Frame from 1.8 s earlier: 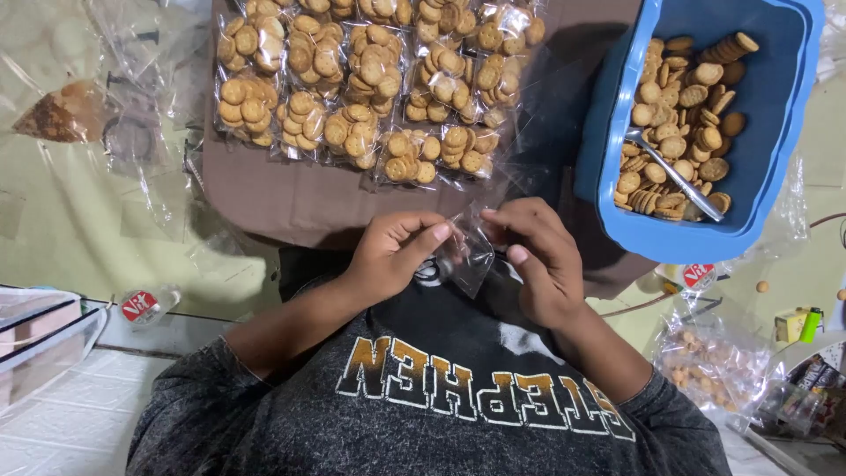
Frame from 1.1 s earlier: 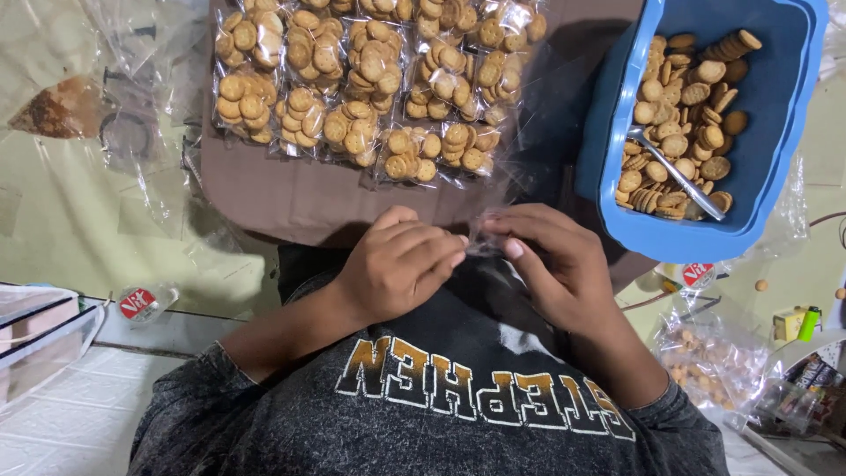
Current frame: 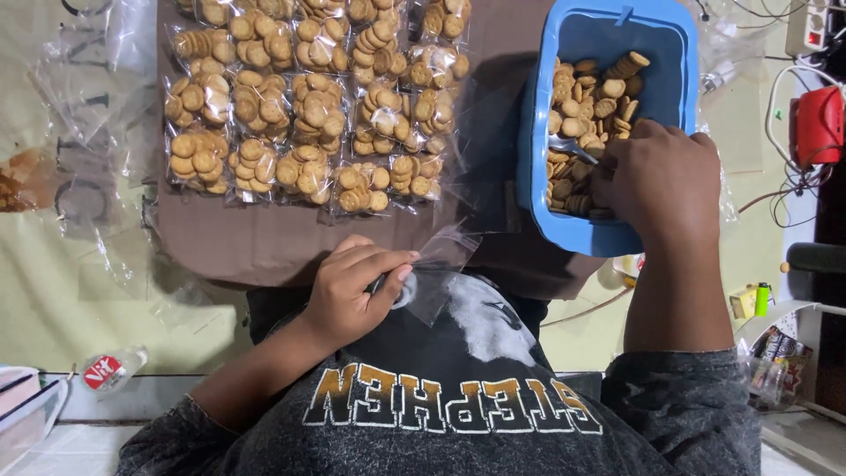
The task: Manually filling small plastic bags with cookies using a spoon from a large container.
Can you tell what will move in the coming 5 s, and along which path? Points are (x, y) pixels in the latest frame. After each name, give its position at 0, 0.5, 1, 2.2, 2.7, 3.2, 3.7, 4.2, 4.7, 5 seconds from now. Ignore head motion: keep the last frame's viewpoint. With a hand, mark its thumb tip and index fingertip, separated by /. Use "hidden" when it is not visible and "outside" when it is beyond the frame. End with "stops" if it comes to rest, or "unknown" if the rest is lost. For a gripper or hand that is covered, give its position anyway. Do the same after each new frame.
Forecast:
metal spoon: (582, 155) (599, 138) (619, 166) (460, 250) (444, 228) (458, 231) (624, 159) (610, 160) (599, 152) (605, 153)
small clear plastic bag: (436, 272) (436, 273) (434, 271) (422, 264) (407, 248) (409, 251) (414, 255) (407, 257) stops
left hand: (407, 271)/(413, 260) (406, 271)/(414, 261) (403, 265)/(413, 250) (406, 265)/(408, 227) (378, 235)/(405, 226) (379, 238)/(410, 232) (394, 249)/(399, 241) (387, 246)/(401, 245) (387, 249)/(399, 250) (384, 245)/(398, 243)
right hand: (601, 174)/(611, 162) (616, 141)/(630, 144) (646, 180)/(669, 174) (495, 240)/(506, 255) (491, 222)/(492, 239) (507, 226)/(515, 244) (666, 167)/(669, 179) (633, 174)/(641, 173) (611, 156)/(624, 153) (627, 159)/(645, 162)

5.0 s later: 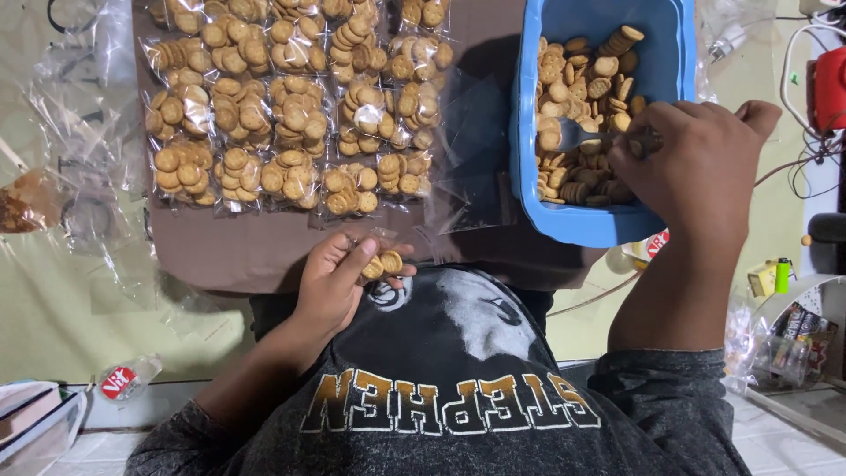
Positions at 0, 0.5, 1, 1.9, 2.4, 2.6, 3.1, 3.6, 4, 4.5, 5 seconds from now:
metal spoon: (595, 136) (611, 125) (601, 128) (593, 147) (624, 156) (601, 182) (488, 227) (453, 226) (435, 220) (458, 240) (452, 241)
left hand: (373, 245)/(388, 242) (370, 243)/(383, 245) (371, 241)/(384, 245) (371, 241)/(383, 243) (371, 240)/(387, 234) (370, 238)/(385, 232) (377, 241)/(390, 232) (380, 241)/(396, 230) (373, 238)/(391, 227) (372, 244)/(397, 232) (387, 250)/(402, 229)
right hand: (622, 139)/(641, 142) (636, 120)/(652, 124) (608, 129)/(638, 124) (615, 153)/(632, 147) (648, 152)/(664, 157) (639, 184)/(647, 179) (514, 214)/(532, 224) (473, 210)/(489, 227) (462, 218)/(475, 233) (493, 230)/(513, 243) (478, 239)/(490, 250)

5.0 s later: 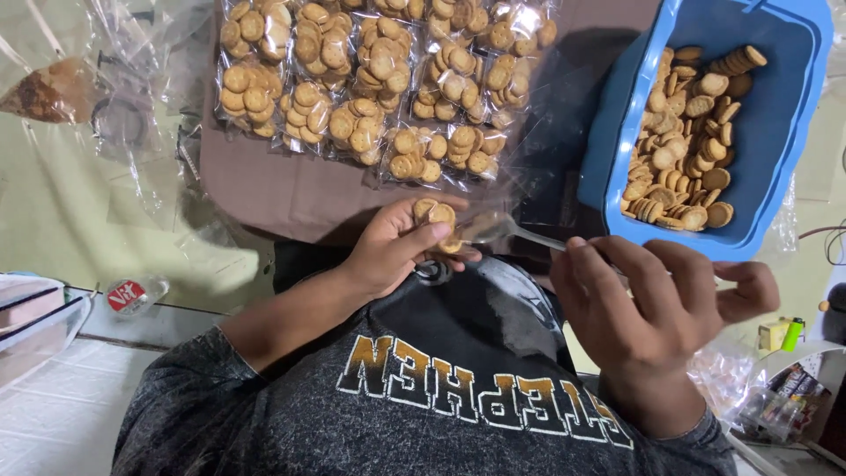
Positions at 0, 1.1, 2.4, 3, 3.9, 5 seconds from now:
metal spoon: (526, 234) (679, 160) stops
small clear plastic bag: (452, 227) (457, 234) (466, 220) (469, 221) (462, 227) (459, 229)
left hand: (449, 228)/(467, 209) (454, 238)/(461, 204) (452, 201)/(464, 204) (458, 212)/(469, 210) (457, 206)/(470, 204) (444, 196)/(467, 191)
right hand: (561, 238)/(574, 253) (516, 238)/(501, 248) (488, 207)/(474, 201) (488, 210)/(477, 201) (481, 214)/(472, 204) (485, 230)/(467, 224)

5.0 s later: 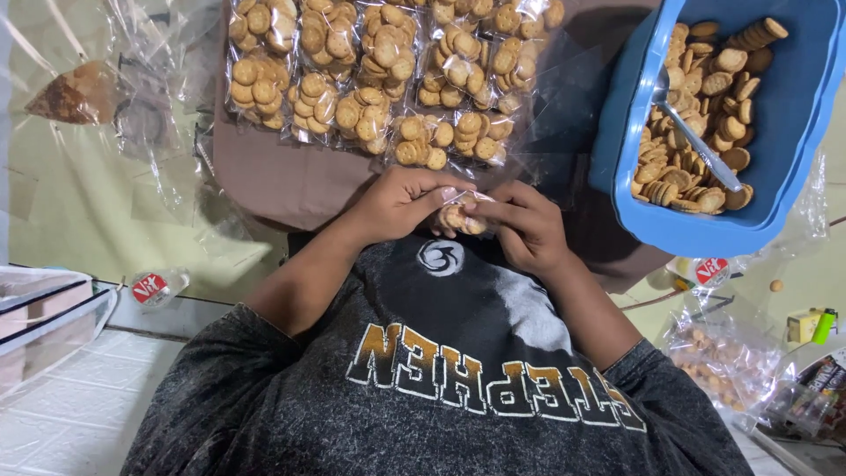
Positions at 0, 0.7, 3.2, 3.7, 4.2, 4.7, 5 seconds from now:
left hand: (448, 181)/(472, 176) (460, 246)/(475, 175) outside (324, 111)/(274, 61) (447, 248)/(444, 196) (449, 224)/(445, 237) (446, 222)/(445, 234)
right hand: (490, 214)/(472, 209) (489, 226)/(479, 208) (496, 220)/(497, 200) (517, 219)/(537, 192) (529, 234)/(524, 216) (508, 258)/(502, 215) (511, 234)/(501, 219)

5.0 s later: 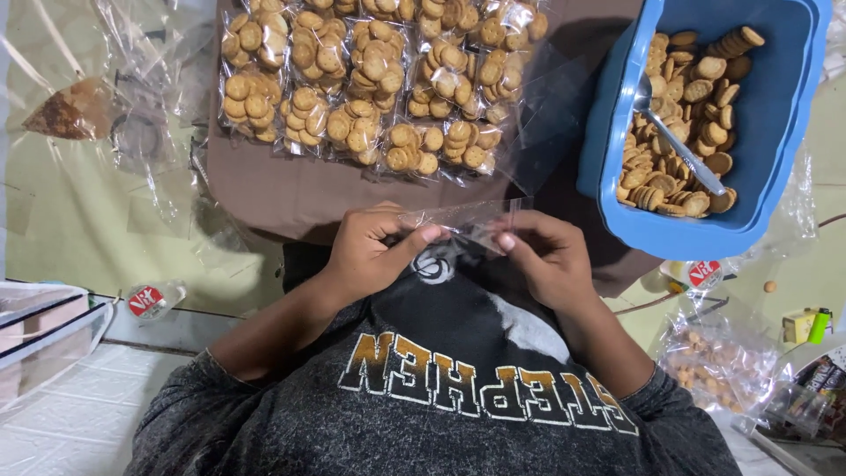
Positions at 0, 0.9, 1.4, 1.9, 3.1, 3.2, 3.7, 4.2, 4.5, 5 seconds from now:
metal spoon: (677, 144) (677, 144) (677, 144) (696, 110) (745, 121) (754, 128) (754, 149) (757, 179) (684, 201) (607, 215)
small clear plastic bag: (463, 227) (457, 253) (460, 248) (469, 253) (474, 254) (475, 256) (477, 257) (481, 261) (483, 262) (469, 269)
left hand: (435, 229)/(435, 240) (445, 230)/(436, 240) (432, 238)/(440, 243) (433, 248)/(447, 254) (437, 251)/(449, 260) (438, 250)/(450, 260) (440, 252)/(452, 260) stops
right hand: (499, 239)/(490, 225) (495, 253)/(513, 213) (673, 184)/(692, 173) (736, 152)/(741, 148) (823, 116)/(782, 136) (834, 119)/(796, 140) (833, 138)/(802, 158) outside/(825, 185) (775, 172)/(743, 200) (676, 188)/(656, 211)

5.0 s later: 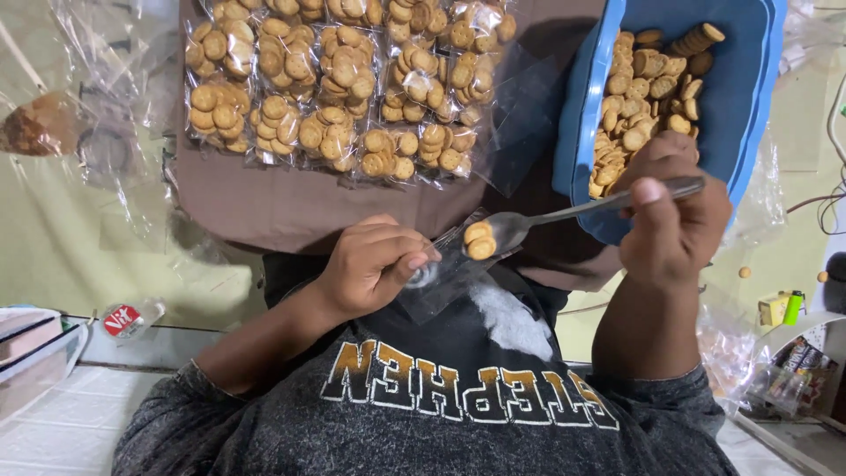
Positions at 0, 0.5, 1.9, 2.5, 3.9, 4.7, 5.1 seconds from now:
metal spoon: (582, 209) (545, 246) (685, 153) (718, 170) (534, 255) (523, 243) (563, 240)
small clear plastic bag: (449, 268) (457, 245) (455, 253) (452, 254) (441, 241) (439, 216) (435, 217)
left hand: (422, 259)/(433, 260) (428, 255)/(439, 229) (431, 251)/(437, 235) (435, 256)/(436, 235) (386, 227)/(440, 202) (395, 215)/(431, 191) (405, 228)/(428, 204)
right hand: (646, 180)/(629, 203) (595, 248)/(578, 254) (751, 147)/(730, 155) (816, 177)/(789, 198) (582, 253)/(569, 263) (573, 270)/(567, 269) (633, 279)/(614, 271)

